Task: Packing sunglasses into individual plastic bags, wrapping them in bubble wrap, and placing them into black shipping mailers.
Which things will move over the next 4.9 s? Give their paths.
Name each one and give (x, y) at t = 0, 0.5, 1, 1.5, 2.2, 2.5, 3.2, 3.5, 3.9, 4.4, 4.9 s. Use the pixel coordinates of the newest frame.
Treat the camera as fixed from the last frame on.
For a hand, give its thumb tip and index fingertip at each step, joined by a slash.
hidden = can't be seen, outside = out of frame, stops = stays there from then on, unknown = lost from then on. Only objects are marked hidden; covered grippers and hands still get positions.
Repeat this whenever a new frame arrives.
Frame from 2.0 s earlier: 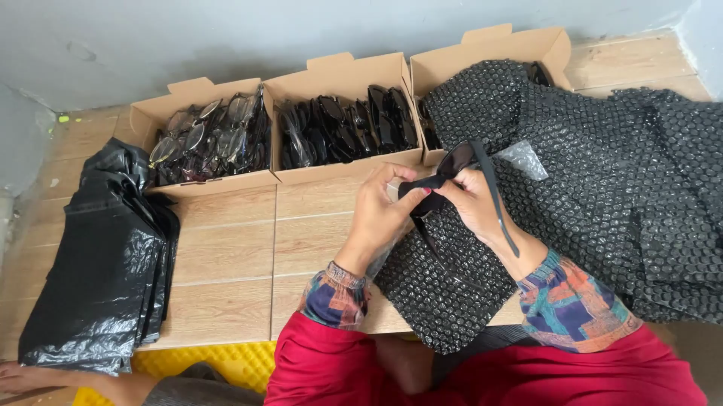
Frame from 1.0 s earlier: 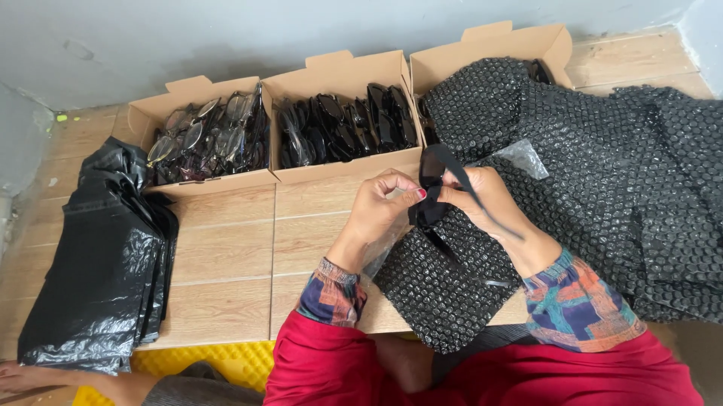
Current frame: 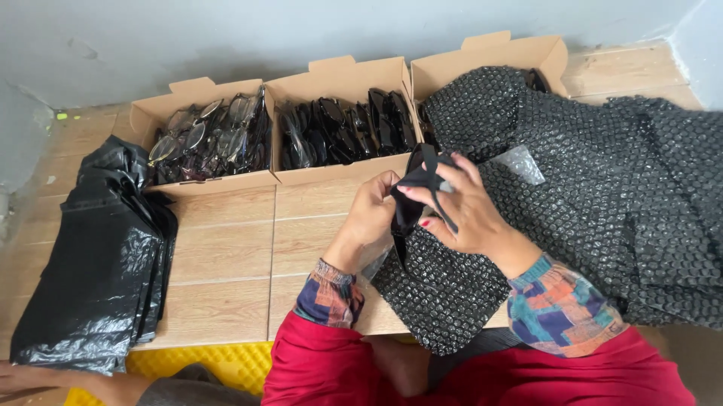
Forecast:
black cleaning cloth: (416, 189) (414, 179) (417, 172) (412, 184) (414, 175) (417, 187) (426, 167) (428, 168) (425, 168) (429, 170) (424, 180)
left hand: (408, 192)/(405, 199) (409, 192)/(407, 195) (413, 191)/(412, 191) (408, 201)/(407, 199) (414, 195)/(416, 193) (413, 206)/(412, 201) (413, 196)/(410, 200) (411, 196)/(407, 200) (404, 195)/(400, 199) (414, 200)/(410, 201) (409, 193)/(405, 195)
right hand: (419, 222)/(404, 189) (430, 222)/(416, 177) (445, 201)/(430, 172) (433, 210)/(414, 194) (439, 200)/(422, 186) (438, 206)/(422, 201) (435, 192)/(442, 175) (434, 193)/(441, 176) (435, 195)/(440, 184) (438, 194)/(443, 181) (430, 199)/(438, 187)

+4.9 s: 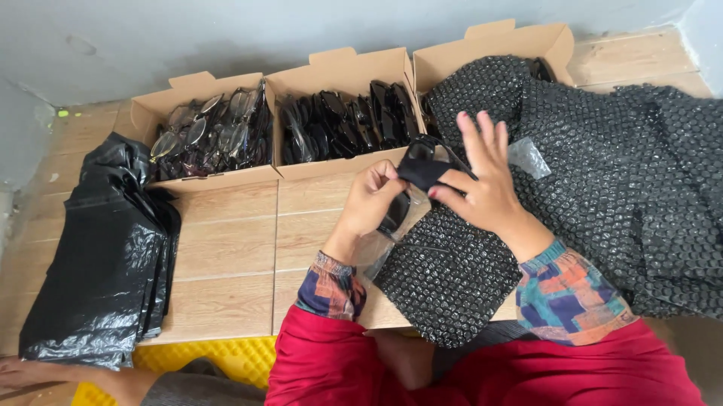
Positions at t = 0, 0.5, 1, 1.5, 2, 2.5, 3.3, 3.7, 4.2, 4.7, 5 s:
black sunglasses: (407, 186) (409, 179) (406, 180) (411, 183) (410, 183) (391, 172) (391, 177) (390, 179) (397, 185) (405, 181) (408, 189)
black cleaning cloth: (423, 173) (414, 193) (412, 203) (413, 205) (413, 189) (396, 199) (394, 204) (388, 203) (388, 210) (406, 190) (416, 175)
left hand: (407, 185)/(403, 188) (395, 164)/(399, 182) (400, 160)/(397, 183) (404, 163)/(401, 184) (402, 166)/(405, 182) (382, 156)/(387, 162) (385, 159)/(390, 165) (383, 155)/(388, 158) (391, 161)/(401, 168) (402, 163)/(411, 166) (405, 171)/(424, 176)
right hand: (428, 192)/(436, 180) (426, 211)/(416, 194) (406, 234)/(401, 207) (415, 200)/(404, 204) (404, 210)/(416, 196) (416, 237)/(389, 213) (407, 241)/(380, 223) (414, 241)/(388, 231) (412, 245)/(383, 227) (409, 225)/(390, 193) (423, 194)/(398, 188)

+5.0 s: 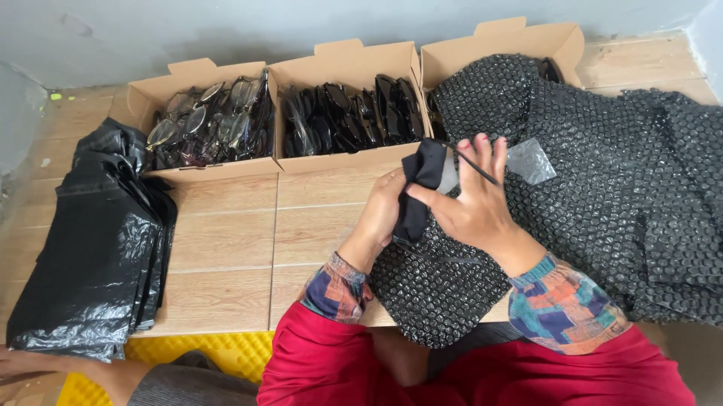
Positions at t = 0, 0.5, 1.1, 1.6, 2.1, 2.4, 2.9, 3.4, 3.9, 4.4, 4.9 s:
black sunglasses: (413, 187) (418, 188) (419, 186) (415, 183) (423, 184) (421, 182) (422, 192) (420, 189) (427, 189) stops
black cleaning cloth: (423, 174) (424, 175) (428, 166) (429, 171) (446, 176) (429, 180) (430, 162) (432, 161) (432, 157) (464, 152) (458, 169)
left hand: (411, 168)/(429, 174) (410, 147)/(433, 168) (415, 181)/(425, 178) (423, 177)/(420, 178) (431, 185)/(421, 190) (428, 190)/(420, 189) (435, 197)/(424, 195) (431, 180)/(418, 184) (447, 193)/(430, 199) (431, 181)/(430, 186) (431, 186)/(433, 191)
right hand: (428, 192)/(403, 186) (427, 185)/(407, 185) (436, 180)/(418, 176) (445, 169)/(435, 167) (466, 149)/(452, 162) (457, 194)/(435, 168) (455, 183)/(439, 155) (461, 179)/(439, 150) (456, 181)/(437, 143) (473, 159)/(474, 149) (479, 190)/(435, 166)

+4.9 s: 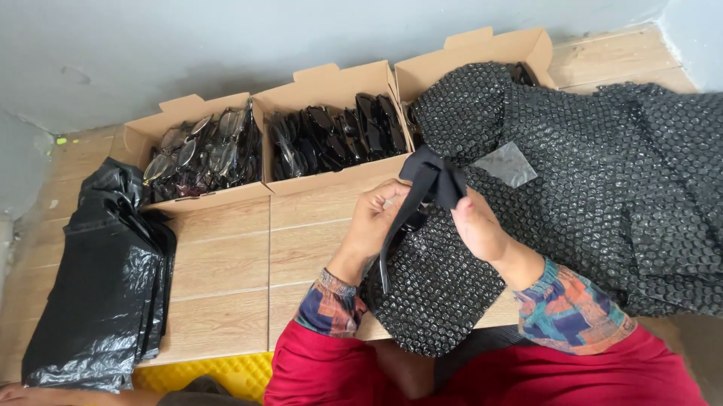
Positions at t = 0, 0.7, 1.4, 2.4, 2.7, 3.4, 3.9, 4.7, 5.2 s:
black sunglasses: (416, 201) (421, 193) (382, 186) (381, 171) (399, 173) (418, 181) (415, 180) (379, 167) (398, 173)
black cleaning cloth: (438, 178) (438, 194) (426, 215) (415, 184) (424, 181) (433, 185) (427, 196) (420, 168) (437, 179)
left hand: (417, 195)/(419, 200) (395, 183)/(393, 177) (383, 191)/(357, 190) (374, 170)/(385, 178) (391, 176)/(399, 184) (413, 192)/(417, 184) (420, 191)/(422, 180) (370, 169)/(382, 169) (401, 185)/(401, 176)
right hand: (459, 197)/(416, 176) (438, 205)/(418, 191) (418, 227)/(416, 216) (407, 219)/(414, 162) (422, 212)/(424, 152) (443, 171)/(450, 181) (434, 182)/(435, 191) (426, 185)/(419, 158) (432, 180)/(438, 172)

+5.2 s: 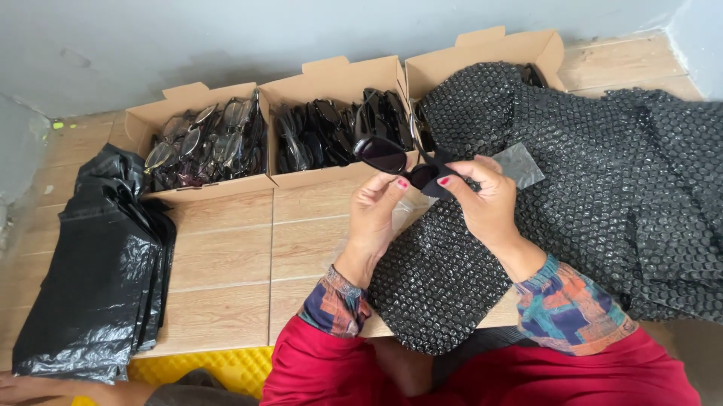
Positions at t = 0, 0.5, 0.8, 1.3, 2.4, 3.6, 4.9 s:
black sunglasses: (404, 169) (399, 169) (421, 195) (409, 204) (415, 202) (454, 183) (391, 167)
black cleaning cloth: (443, 176) (457, 172) (455, 173) (436, 178) (441, 171) (463, 169) (411, 214)
left hand: (407, 181)/(407, 173) (392, 184)/(409, 184) (425, 202)/(421, 211) (383, 201)/(410, 214) (433, 251)/(407, 208) (440, 203)/(428, 197) (387, 169)/(399, 167)
right hand: (439, 177)/(445, 169) (472, 160)/(461, 165) (439, 208)/(431, 179) (430, 220)/(421, 165) (429, 217)/(420, 167) (478, 158)/(470, 133) (412, 221)/(415, 204)

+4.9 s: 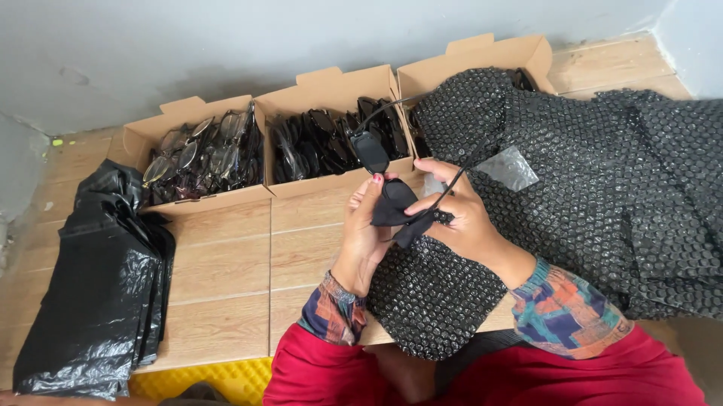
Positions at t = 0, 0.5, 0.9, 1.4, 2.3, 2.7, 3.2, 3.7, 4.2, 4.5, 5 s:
black sunglasses: (384, 176) (387, 177) (385, 179) (388, 182) (429, 190) (425, 191) (436, 194) (441, 199) (376, 183) (328, 174) (398, 226)
black cleaning cloth: (404, 221) (418, 225) (464, 190) (553, 115) (462, 172) (464, 171) (449, 163) (462, 180) (468, 168) (487, 163) (429, 217)
left hand: (380, 178)/(392, 175) (382, 177)/(390, 183) (381, 176)/(383, 186) (391, 189)/(387, 195) (425, 212)/(413, 216) (422, 212)/(408, 215) (433, 215)/(420, 218) (434, 222)/(420, 225) (374, 187)/(368, 194) (321, 167)/(326, 176) (404, 223)/(405, 231)
right hand: (406, 229)/(408, 211) (414, 223)/(412, 214) (468, 185)/(462, 180) (562, 113)/(568, 100) (461, 173)/(461, 158) (460, 171)/(458, 158) (470, 181)/(461, 166) (463, 174)/(451, 162) (463, 154)/(467, 159) (470, 160)/(485, 151) (435, 215)/(433, 191)

